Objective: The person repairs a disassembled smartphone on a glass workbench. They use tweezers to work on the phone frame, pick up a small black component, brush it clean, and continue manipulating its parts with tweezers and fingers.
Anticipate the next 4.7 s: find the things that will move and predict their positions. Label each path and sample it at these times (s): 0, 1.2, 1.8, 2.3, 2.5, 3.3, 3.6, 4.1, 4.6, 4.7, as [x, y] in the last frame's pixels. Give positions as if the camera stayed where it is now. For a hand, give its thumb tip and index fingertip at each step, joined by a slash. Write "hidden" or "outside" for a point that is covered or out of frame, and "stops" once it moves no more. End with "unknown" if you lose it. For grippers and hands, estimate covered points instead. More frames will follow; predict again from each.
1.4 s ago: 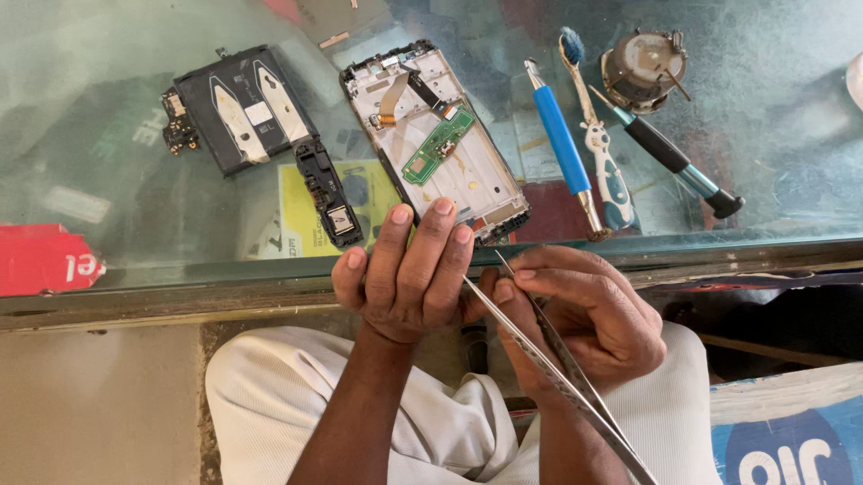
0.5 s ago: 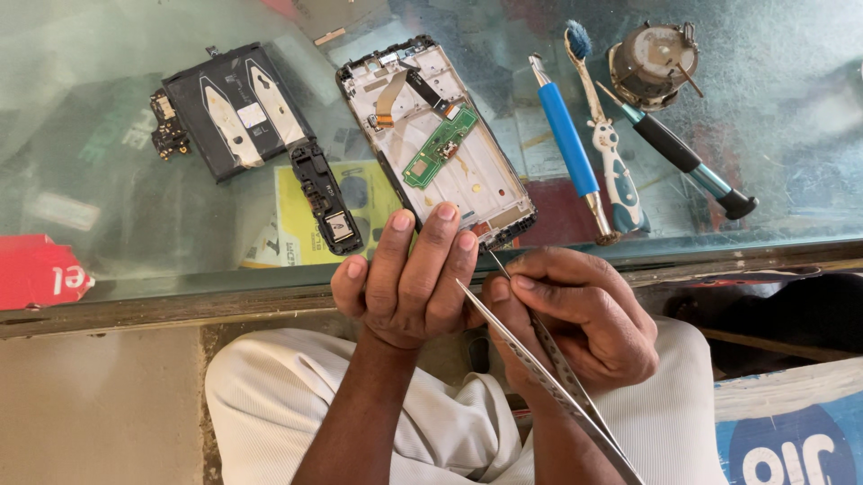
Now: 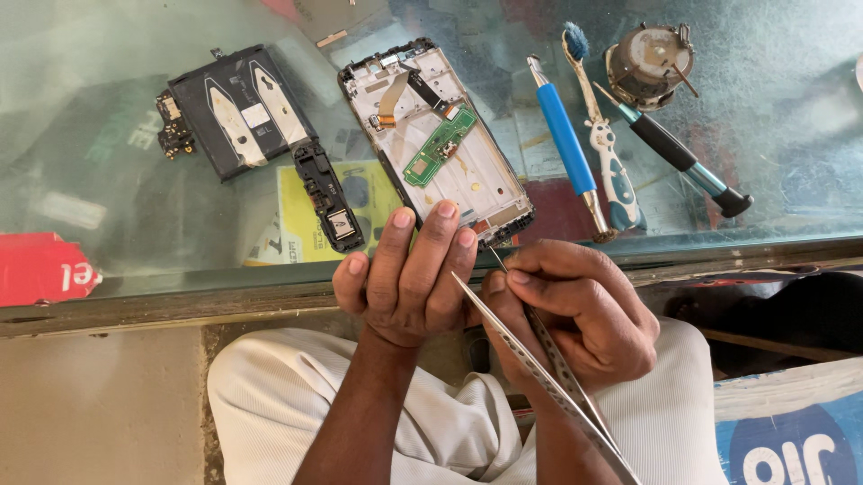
metal tweezers: [558, 384] [558, 378] [583, 362] [579, 375] [577, 365] [618, 360] [611, 369] [590, 372] stops
left hand: [463, 266]/[465, 234] [473, 266]/[464, 233] [486, 279]/[461, 234] [474, 259]/[460, 229] [480, 269]/[459, 232] [486, 277]/[461, 236] [492, 282]/[464, 234] [480, 267]/[465, 234] [479, 270]/[466, 234] [468, 268]/[467, 234]
right hand: [488, 264]/[521, 285] [495, 257]/[527, 275] [506, 256]/[531, 267] [486, 277]/[516, 285] [495, 263]/[522, 272] [509, 259]/[535, 279] stops

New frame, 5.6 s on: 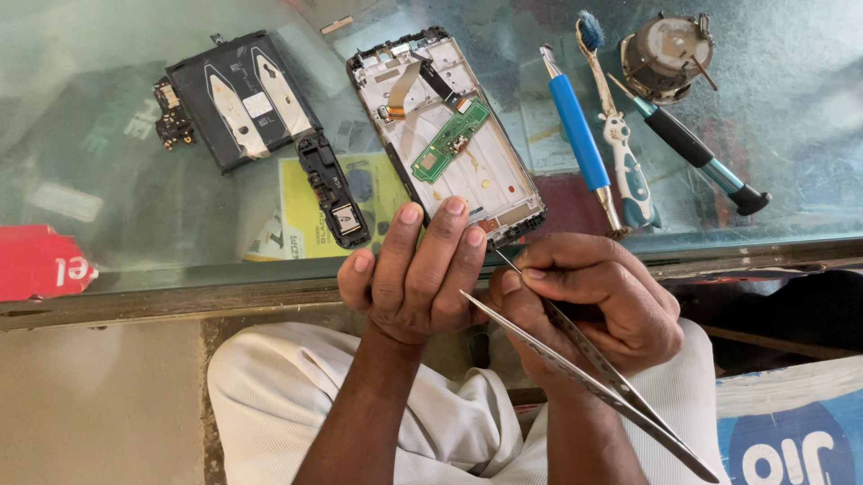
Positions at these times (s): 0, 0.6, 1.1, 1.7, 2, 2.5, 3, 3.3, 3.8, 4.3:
metal tweezers: [593, 375] [583, 373] [582, 367] [651, 353] [646, 359] [645, 358] [633, 375] [596, 349] [587, 356] [575, 361]
left hand: [476, 264]/[475, 230] [478, 268]/[476, 231] [486, 278]/[475, 232] [489, 258]/[485, 233] [477, 242]/[485, 223] [479, 246]/[456, 242] [493, 253]/[463, 229] [500, 271]/[467, 242] [504, 288]/[472, 254] [499, 293]/[473, 253]
right hand: [511, 259]/[542, 277] [508, 257]/[543, 270] [509, 254]/[544, 271] [577, 283]/[597, 282] [577, 295]/[594, 291] [564, 322]/[575, 295] [556, 304]/[578, 265] [527, 276]/[556, 264] [528, 283]/[561, 301] [522, 285]/[553, 304]

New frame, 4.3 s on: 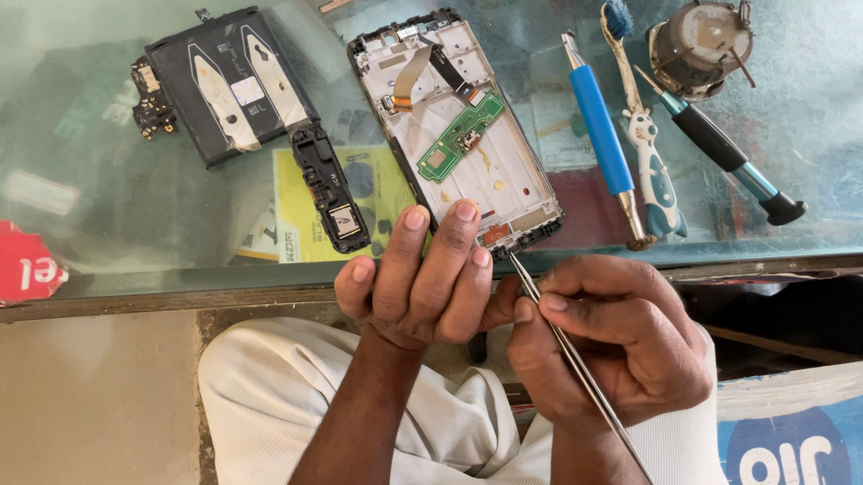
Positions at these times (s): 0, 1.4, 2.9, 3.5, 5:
metal tweezers: [583, 370] [615, 355] [643, 343] [647, 339] [641, 347]
left hand: [504, 296]/[478, 254] [505, 267]/[479, 234] [501, 274]/[472, 238] [506, 278]/[470, 237] [501, 267]/[470, 236]
right hand: [529, 289]/[561, 310] [544, 261]/[571, 277] [554, 260]/[591, 256] [535, 263]/[562, 255] [532, 264]/[558, 252]

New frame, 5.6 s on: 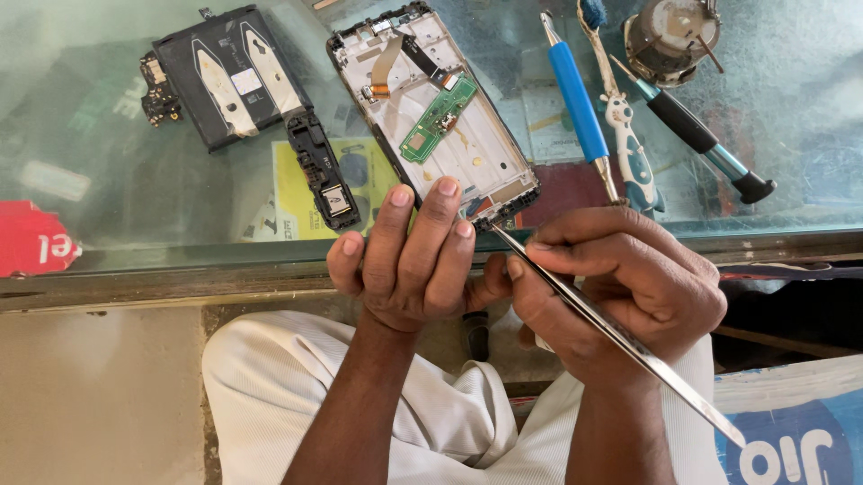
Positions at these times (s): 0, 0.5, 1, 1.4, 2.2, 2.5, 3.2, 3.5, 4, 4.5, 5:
metal tweezers: [618, 333] [594, 319] [598, 309] [601, 310] [618, 322] [617, 313] [613, 325] [628, 308] [621, 305] [619, 313] [605, 321]
right hand: [521, 255]/[543, 239] [517, 241]/[538, 242] [506, 244]/[535, 234] [506, 242]/[526, 233] [523, 234]/[545, 244] [517, 241]/[540, 238] [519, 236]/[538, 246] [532, 232]/[539, 240] [527, 236]/[549, 233] [533, 233]/[543, 250] [529, 232]/[545, 253]

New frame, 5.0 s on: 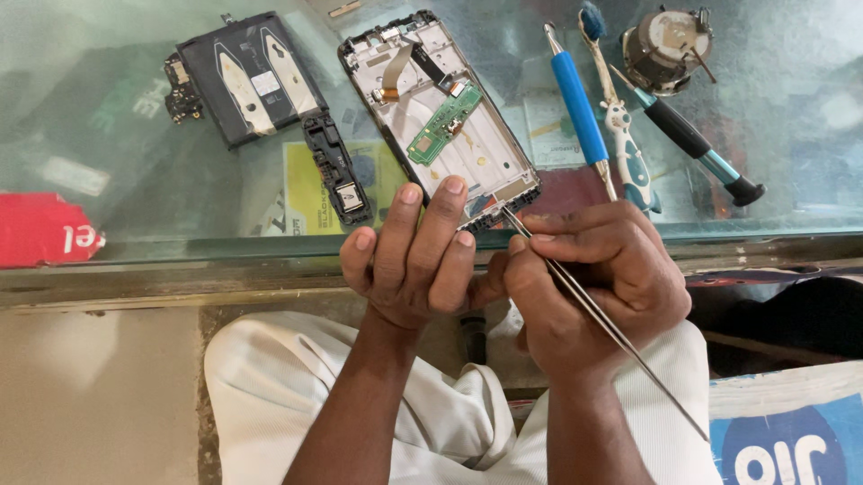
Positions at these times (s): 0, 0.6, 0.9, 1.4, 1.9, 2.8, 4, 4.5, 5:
metal tweezers: [604, 321] [608, 317] [608, 316] [610, 308] [611, 320] [650, 301] [693, 201] [695, 193] [692, 187]
right hand: [530, 234]/[545, 254] [529, 234]/[543, 252] [529, 235]/[543, 243] [533, 231]/[542, 247] [530, 239]/[545, 256] [547, 226]/[573, 221] [589, 184]/[602, 178] [580, 181]/[600, 181] [570, 182]/[562, 193]

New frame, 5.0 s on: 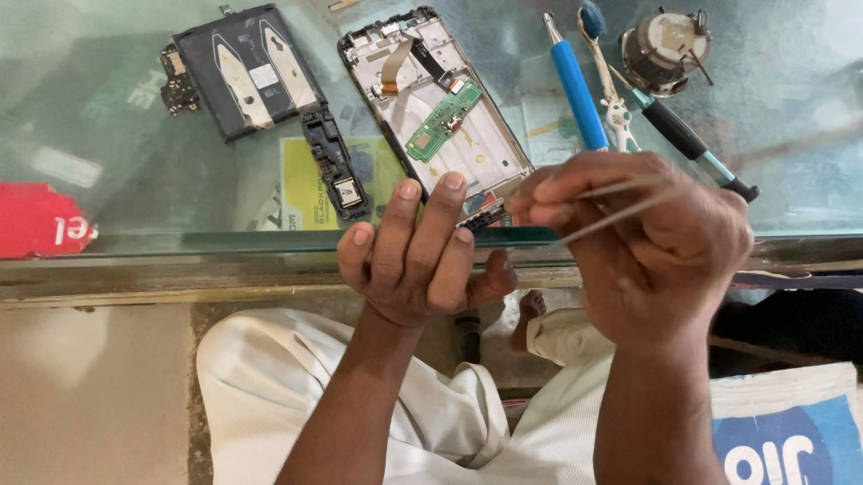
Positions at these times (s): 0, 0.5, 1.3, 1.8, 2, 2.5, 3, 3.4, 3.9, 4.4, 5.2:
metal tweezers: [688, 189] [696, 155] [680, 186] [654, 307] [639, 342] [576, 98] [690, 249] [675, 299] [672, 290] [677, 194] [687, 265]
left hand: [489, 257]/[461, 232] [490, 254]/[460, 232] [492, 259]/[462, 235] [496, 258]/[471, 237] [497, 262]/[471, 239] [492, 256]/[464, 234] [494, 257]/[466, 232] [503, 277]/[465, 234] [502, 268]/[466, 237] [490, 255]/[468, 234] [498, 258]/[467, 234]
right hand: [567, 181]/[560, 192] [570, 166]/[584, 164] [564, 175]/[577, 173] [575, 225]/[597, 224] [561, 239]/[578, 241] [555, 124]/[547, 133] [634, 211]/[618, 203] [590, 252]/[603, 236] [583, 235]/[594, 229] [587, 175]/[573, 203] [622, 218]/[613, 211]

